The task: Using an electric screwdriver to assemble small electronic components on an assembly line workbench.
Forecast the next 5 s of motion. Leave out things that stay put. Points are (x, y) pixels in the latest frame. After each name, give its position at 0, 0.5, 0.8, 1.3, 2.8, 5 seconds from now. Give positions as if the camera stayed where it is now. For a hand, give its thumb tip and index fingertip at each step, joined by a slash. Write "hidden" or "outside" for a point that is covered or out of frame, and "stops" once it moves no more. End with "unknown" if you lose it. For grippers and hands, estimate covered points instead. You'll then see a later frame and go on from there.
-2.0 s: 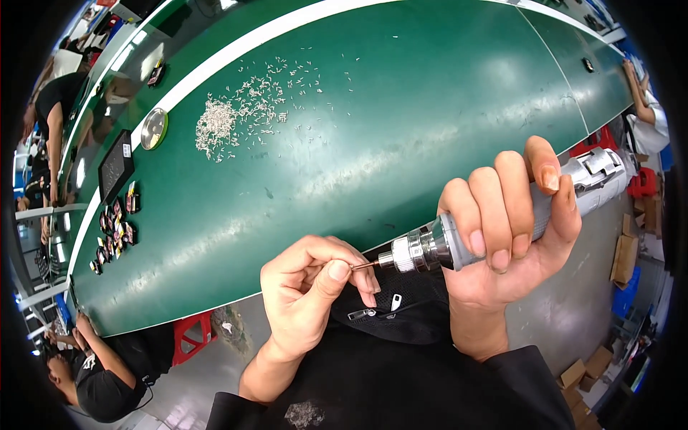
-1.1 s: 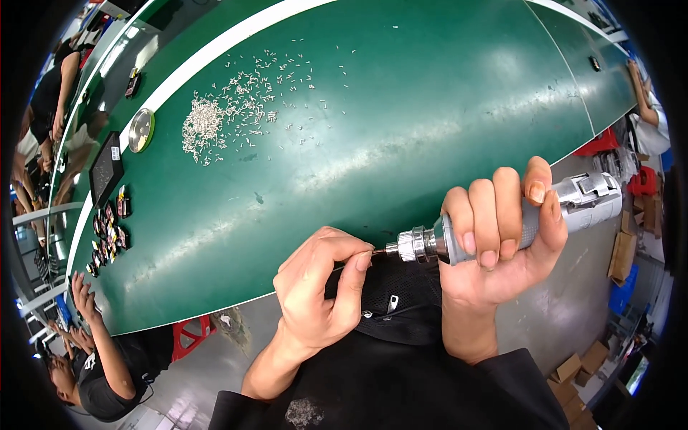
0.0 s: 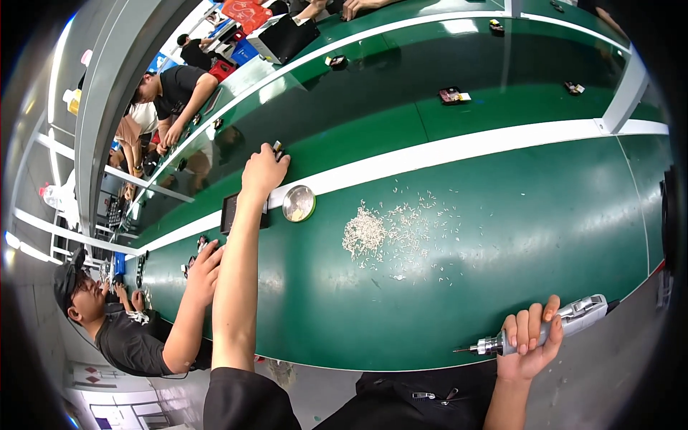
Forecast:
silver-grey electric screwdriver: (541, 329) (545, 335) (542, 327) (516, 357) (539, 318) (552, 311)
small black electronic module with red circuit board: (277, 150) (294, 165) (422, 317) (453, 319) (469, 340) (209, 255)
left hand: (284, 158)/(268, 153) (296, 175)/(298, 153) (395, 306)/(423, 288) (431, 324)/(450, 306) (443, 353)/(462, 332) (347, 248)/(349, 242)
right hand: (562, 312)/(550, 318) (560, 321)/(551, 324) (555, 314)/(545, 319) (521, 346)/(511, 353) (569, 295)/(544, 303) (564, 296)/(556, 300)

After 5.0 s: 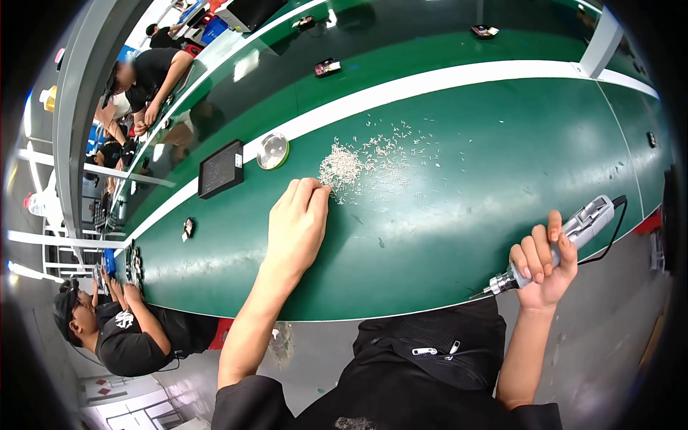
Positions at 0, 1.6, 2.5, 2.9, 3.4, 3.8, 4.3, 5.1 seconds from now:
silver-grey electric screwdriver: (553, 250) (545, 302) (545, 304) (545, 293) (544, 267) (543, 266) (548, 270) (518, 305)
small black electronic module with red circuit board: (327, 68) (327, 68) (327, 68) (327, 68) (327, 68) (273, 94) (310, 96) (463, 273)
left hand: (326, 197)/(327, 190) (431, 315)/(437, 322) (445, 309)/(440, 315) (433, 300)/(445, 294) (260, 126)/(259, 121) (278, 99)/(265, 91) (305, 118)/(313, 86) (431, 277)/(450, 258)
right hand: (564, 233)/(556, 238) (593, 278)/(578, 281) (586, 289)/(571, 290) (587, 271)/(575, 271) (559, 244)/(551, 250) (553, 250)/(543, 255) (555, 258)/(546, 262) (507, 302)/(502, 304)

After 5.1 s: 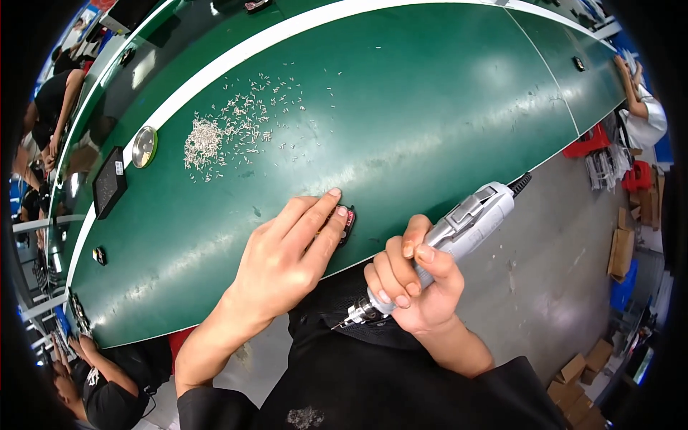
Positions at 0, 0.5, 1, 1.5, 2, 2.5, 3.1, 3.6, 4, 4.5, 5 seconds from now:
silver-grey electric screwdriver: (439, 248) (427, 243) (492, 228) (453, 177) (431, 186) (445, 196) (476, 183) (471, 178) (475, 178) (476, 196) (473, 214)
small black electronic module with red circuit board: (345, 224) (363, 233) (368, 243) (373, 245) (377, 245) (372, 235) (97, 233) stops
left hand: (323, 236)/(338, 209) (340, 247)/(352, 223) (341, 257)/(348, 228) (339, 261)/(351, 229) (341, 262)/(349, 232) (339, 263)/(346, 234) (160, 231)/(144, 205) (190, 184)/(189, 173) (183, 185)/(177, 180) (243, 246)/(247, 249) (317, 290)/(336, 298)
right hand: (423, 247)/(415, 251) (400, 244)/(393, 246) (505, 217)/(484, 224) (491, 136)/(451, 155) (449, 164)/(431, 177) (379, 242)/(391, 221) (487, 176)/(475, 182) (480, 165)/(467, 174) (483, 166)/(474, 174) (494, 167)/(482, 174) unknown

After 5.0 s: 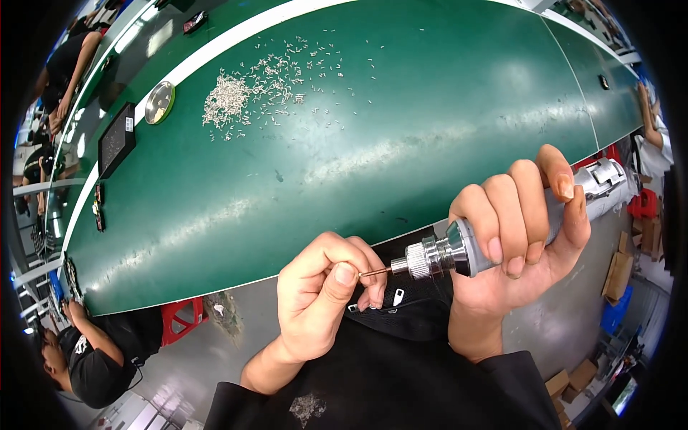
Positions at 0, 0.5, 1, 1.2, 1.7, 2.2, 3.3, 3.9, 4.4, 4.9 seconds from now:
silver-grey electric screwdriver: (517, 199) (518, 221) (511, 207) (506, 202) (501, 182) (497, 183) (497, 207) (470, 224) (465, 223) (542, 175)
small black electronic module with red circuit board: (195, 21) (195, 21) (195, 21) (195, 21) (195, 21) (156, 38) (380, 187) (391, 189) (401, 203) (401, 215)
left hand: (347, 265)/(364, 276) (357, 257)/(368, 266) (387, 240)/(377, 244) (400, 242)/(386, 234) (149, 94)/(148, 81) (169, 58)/(162, 44) (341, 212)/(368, 172) (369, 200)/(381, 179) (376, 227)/(395, 198) (366, 244)/(384, 203)

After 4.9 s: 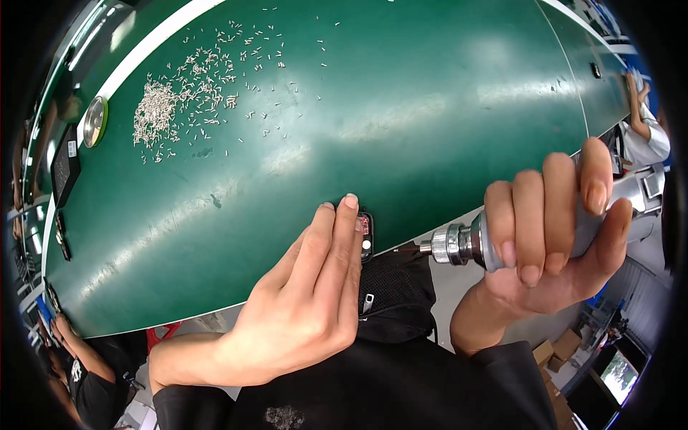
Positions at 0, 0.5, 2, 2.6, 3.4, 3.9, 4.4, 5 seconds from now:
silver-grey electric screwdriver: (548, 223) (498, 177) (562, 218) (572, 222) (535, 225) (463, 255) (452, 255) (450, 254)
small black electronic module with red circuit board: (364, 235) (363, 233) (353, 247) (354, 240) (357, 239) (361, 241) stops
left hand: (325, 271)/(342, 226) (324, 266)/(344, 228) (344, 255)/(353, 236) (321, 239)/(345, 237) (324, 250)/(351, 233) (334, 263)/(356, 232) (328, 261)/(355, 237) (340, 256)/(357, 233)
right hand: (623, 206)/(592, 206) (563, 132)/(520, 150) (574, 240)/(552, 220) (598, 223)/(581, 225) (541, 226)/(521, 230) (434, 244)/(425, 248) (414, 250)/(405, 253) (407, 252)/(399, 255)

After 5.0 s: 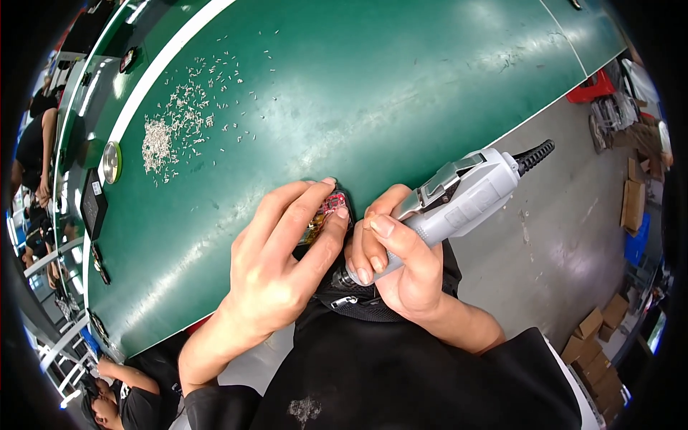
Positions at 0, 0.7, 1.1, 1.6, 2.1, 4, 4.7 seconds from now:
silver-grey electric screwdriver: (430, 215) (433, 213) (415, 213) (436, 152) (440, 152) (445, 208) (460, 185)
small black electronic module with red circuit board: (332, 211) (345, 215) (323, 217) (98, 308) stops
left hand: (327, 235)/(334, 209) (326, 241)/(338, 214) (318, 246)/(333, 214) (147, 257)/(115, 242) (147, 173)/(146, 167) (282, 271)/(311, 269) (310, 249)/(314, 260)
right hand: (380, 220)/(376, 224) (394, 213)/(385, 222) (388, 207)/(383, 213) (435, 116)/(426, 129) (437, 126)/(429, 142) (552, 129)/(514, 141) (500, 125)/(482, 128)

